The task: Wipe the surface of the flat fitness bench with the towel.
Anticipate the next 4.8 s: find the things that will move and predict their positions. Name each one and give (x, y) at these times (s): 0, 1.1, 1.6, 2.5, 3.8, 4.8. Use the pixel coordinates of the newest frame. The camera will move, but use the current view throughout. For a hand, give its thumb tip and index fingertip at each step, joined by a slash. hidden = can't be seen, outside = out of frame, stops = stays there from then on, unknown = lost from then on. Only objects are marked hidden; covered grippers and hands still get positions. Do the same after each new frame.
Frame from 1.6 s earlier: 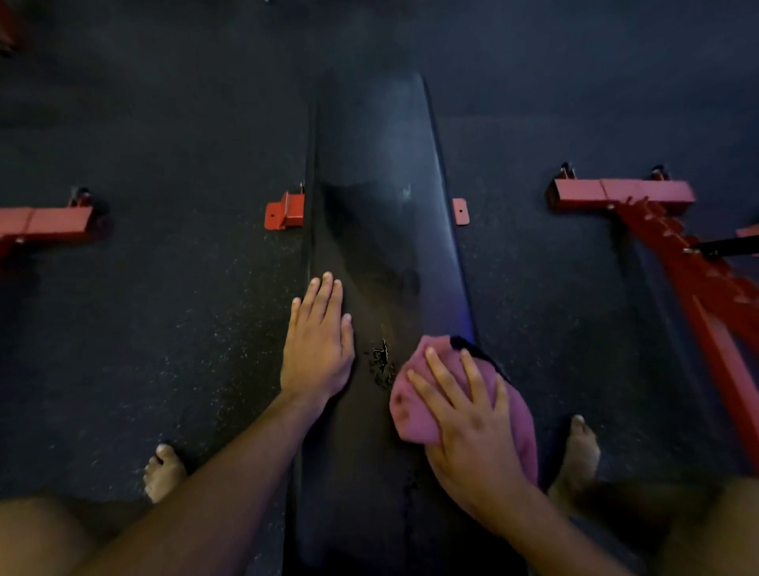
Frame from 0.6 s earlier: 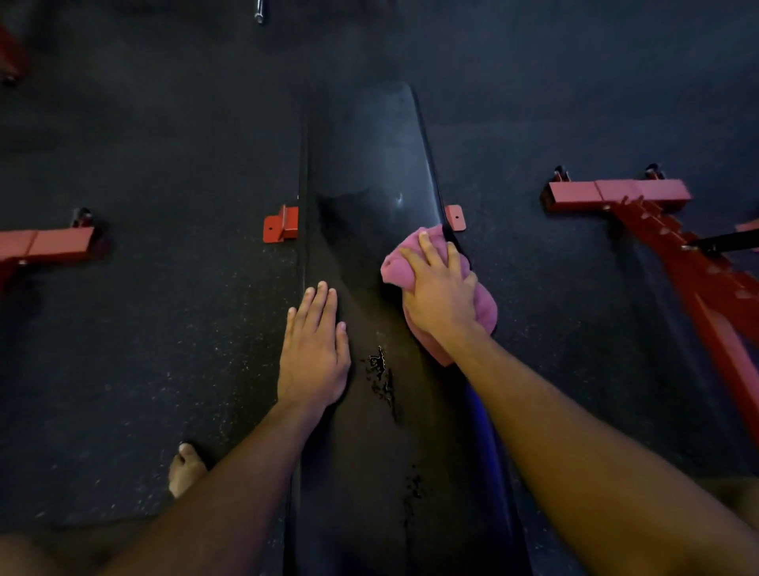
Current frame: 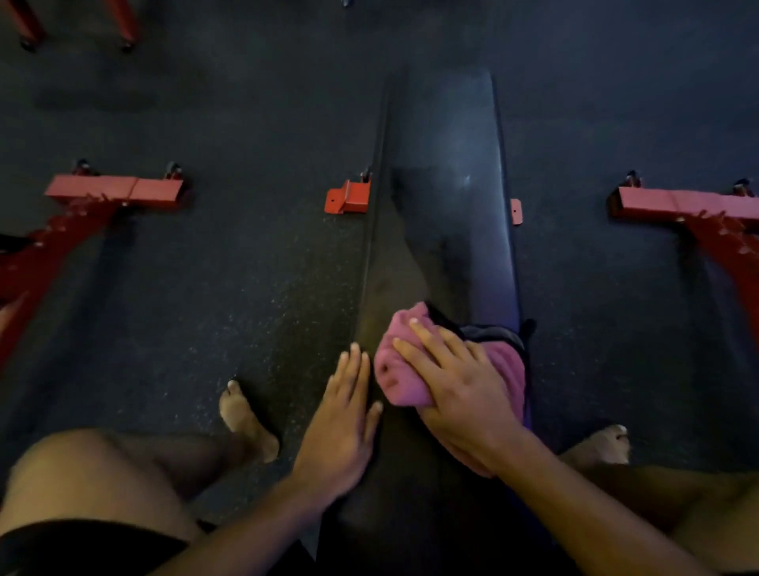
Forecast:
pink towel with dark trim: (448, 374) (443, 289) (455, 279) (511, 258) (510, 348) (494, 496)
left hand: (382, 396)/(367, 351) (377, 422)/(369, 376) (396, 368)/(388, 320) (456, 310)/(451, 271) (453, 314)/(453, 286) (445, 333)/(484, 312)
right hand: (405, 396)/(395, 342) (407, 296)/(395, 261) (440, 283)/(422, 237) (501, 225)/(506, 224) (487, 335)/(512, 291) (433, 444)/(494, 421)

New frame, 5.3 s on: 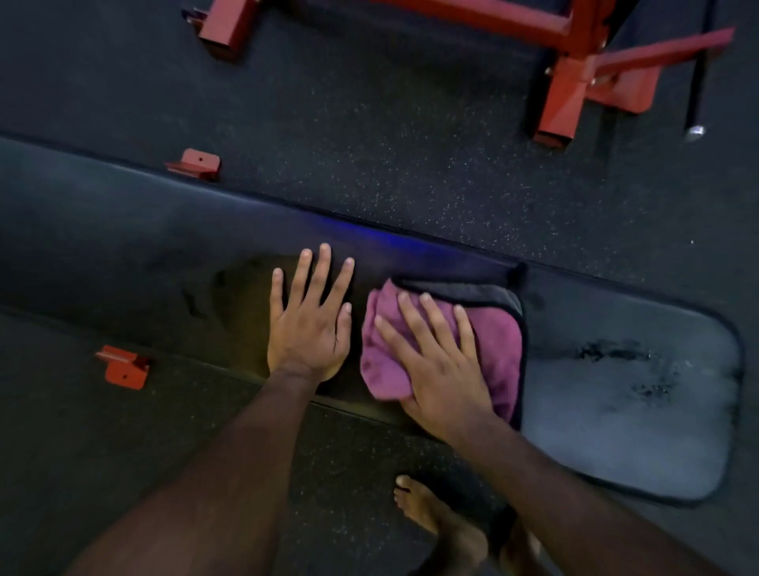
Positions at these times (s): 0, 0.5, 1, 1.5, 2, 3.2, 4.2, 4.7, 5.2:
pink towel with dark trim: (444, 348) (462, 308) (470, 315) (583, 439) (554, 327) (554, 342) (720, 400) (721, 376) (702, 317)
left hand: (342, 304)/(341, 257) (348, 305)/(344, 256) (345, 307)/(344, 257) (405, 330)/(409, 276) (464, 334)/(471, 285) (463, 336)/(471, 285) (550, 363)/(569, 318) (548, 365)/(569, 318) (465, 349)/(491, 301)
right hand: (392, 385)/(387, 314) (392, 327)/(416, 269) (404, 309)/(436, 259) (548, 464)/(583, 396) (488, 344)/(501, 281) (493, 341)/(508, 290) (673, 387)/(711, 336) (695, 350)/(721, 306) (647, 287)/(645, 281)

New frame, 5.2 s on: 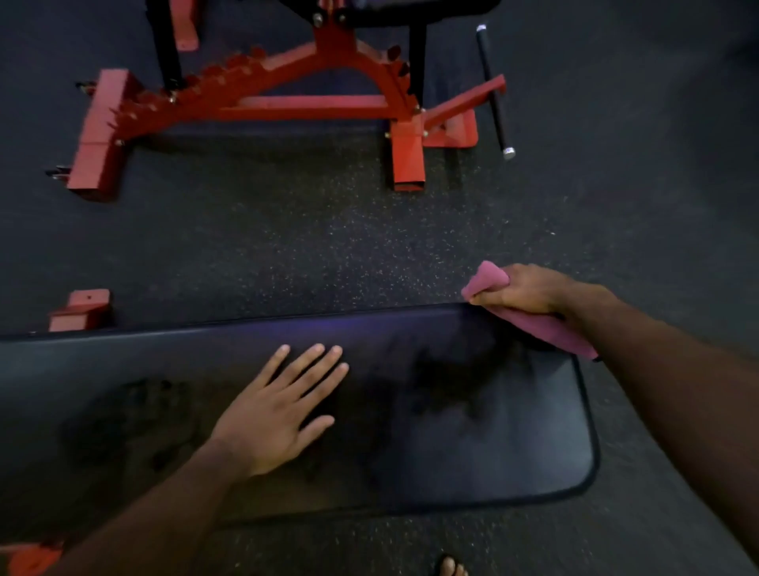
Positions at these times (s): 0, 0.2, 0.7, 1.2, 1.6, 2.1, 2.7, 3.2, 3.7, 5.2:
pink towel with dark trim: (522, 311) (431, 309) (399, 315) (538, 335) (580, 435) (580, 460) outside (268, 528) (266, 526) outside
left hand: (329, 415)/(339, 360) (324, 416)/(339, 361) (318, 419)/(336, 364) (327, 411)/(340, 360) (418, 457)/(430, 404) (417, 460)/(433, 407) (218, 463)/(261, 418) (206, 456)/(250, 417) (205, 454)/(251, 415) (426, 460)/(472, 433)
right hand: (468, 302)/(477, 293) (376, 302)/(400, 302) (361, 310)/(363, 295) (492, 306)/(499, 284) (571, 412)/(589, 377) (580, 432)/(607, 411) outside (292, 507)/(341, 533) (283, 504)/(335, 530) outside

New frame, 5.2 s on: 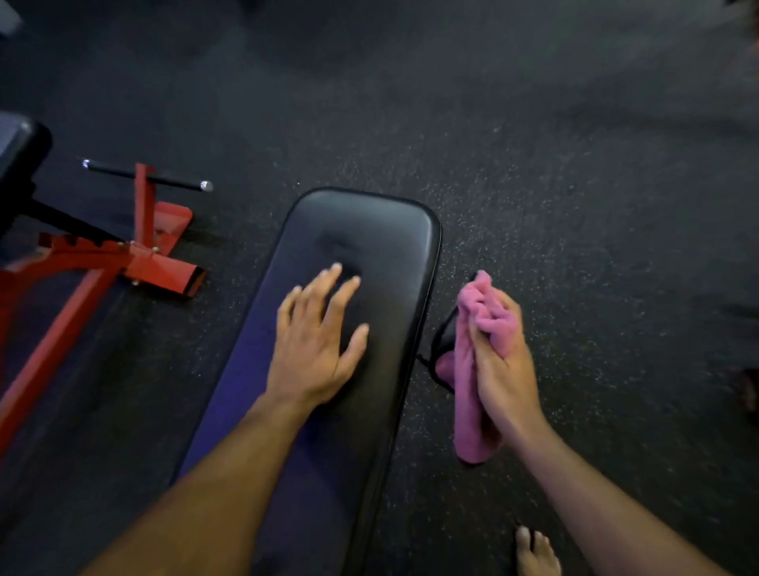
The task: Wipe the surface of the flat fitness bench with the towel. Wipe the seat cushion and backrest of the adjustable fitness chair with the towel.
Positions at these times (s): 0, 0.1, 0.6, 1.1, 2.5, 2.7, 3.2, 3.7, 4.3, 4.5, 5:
pink towel with dark trim: (477, 362) (470, 371) (434, 234) (432, 213) outside outside outside outside outside outside outside
left hand: (358, 327)/(349, 281) (371, 287)/(359, 242) (368, 283)/(350, 241) (370, 289)/(348, 244) outside outside outside outside outside outside outside
right hand: (465, 319)/(467, 293) (456, 328)/(461, 295) (401, 196)/(409, 183) (384, 187)/(384, 184) outside outside outside outside outside outside outside

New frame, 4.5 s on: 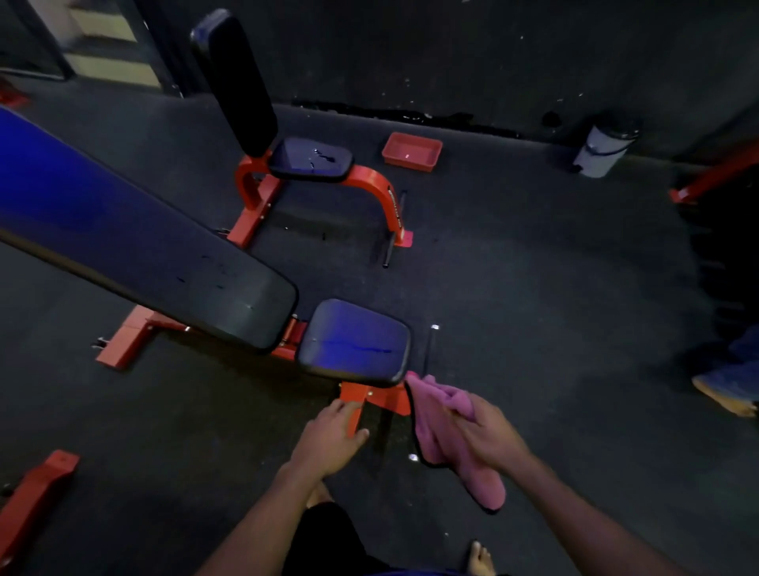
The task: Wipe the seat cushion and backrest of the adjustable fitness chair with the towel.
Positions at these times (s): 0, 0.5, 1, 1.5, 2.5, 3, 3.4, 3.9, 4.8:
pink towel with dark trim: (451, 436) (365, 328) (346, 331) (333, 331) (346, 306) (332, 332) (319, 312) (346, 366) (361, 368)
left hand: (358, 425)/(353, 397) (255, 340)/(262, 309) (251, 305)/(259, 284) (251, 303)/(259, 282) (250, 303)/(259, 282) (249, 302)/(258, 279) (249, 303)/(258, 281) (252, 306)/(262, 289) (335, 331)/(334, 312)
right hand: (435, 403)/(422, 387) (363, 312)/(371, 290) (326, 359)/(322, 334) (307, 355)/(304, 339) (321, 307)/(323, 294) (309, 347)/(310, 314) (298, 319)/(298, 298) (321, 378)/(321, 346) (335, 369)/(345, 340)

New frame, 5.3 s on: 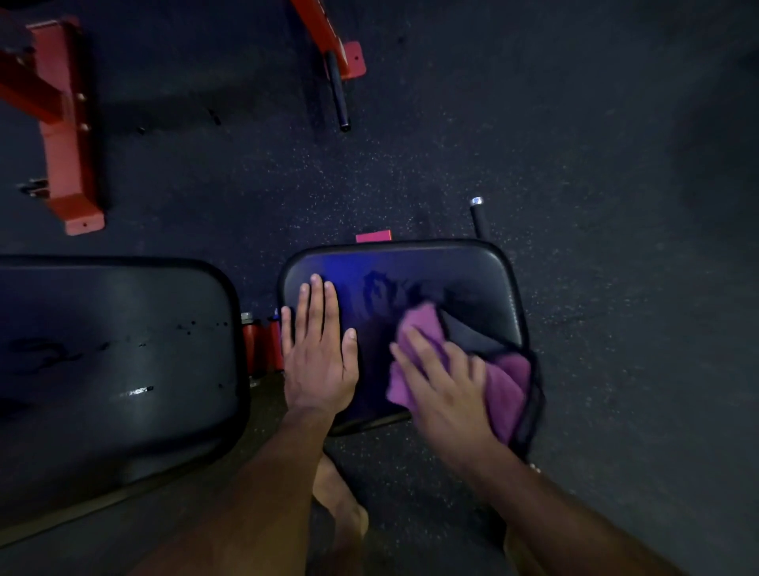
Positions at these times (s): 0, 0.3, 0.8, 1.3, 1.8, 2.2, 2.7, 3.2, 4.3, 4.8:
pink towel with dark trim: (463, 374) (493, 303) (462, 275) (540, 322) (361, 246) (385, 246) (385, 241) (377, 246) (527, 383) (514, 303)
left hand: (345, 331)/(321, 286) (344, 329)/(321, 285) (345, 331)/(323, 287) (345, 331)/(323, 287) (337, 330)/(314, 292) (342, 333)/(315, 290) (342, 333)/(314, 290) (342, 335)/(315, 291) (386, 356)/(381, 304) (385, 356)/(379, 304)
right hand: (417, 390)/(401, 339) (453, 309)/(450, 264) (402, 301)/(395, 261) (493, 278)/(498, 255) (301, 260)/(296, 243) (331, 237)/(348, 241) (346, 246)/(362, 244) (313, 241)/(332, 234) (514, 338)/(524, 309) (494, 254)/(499, 238)

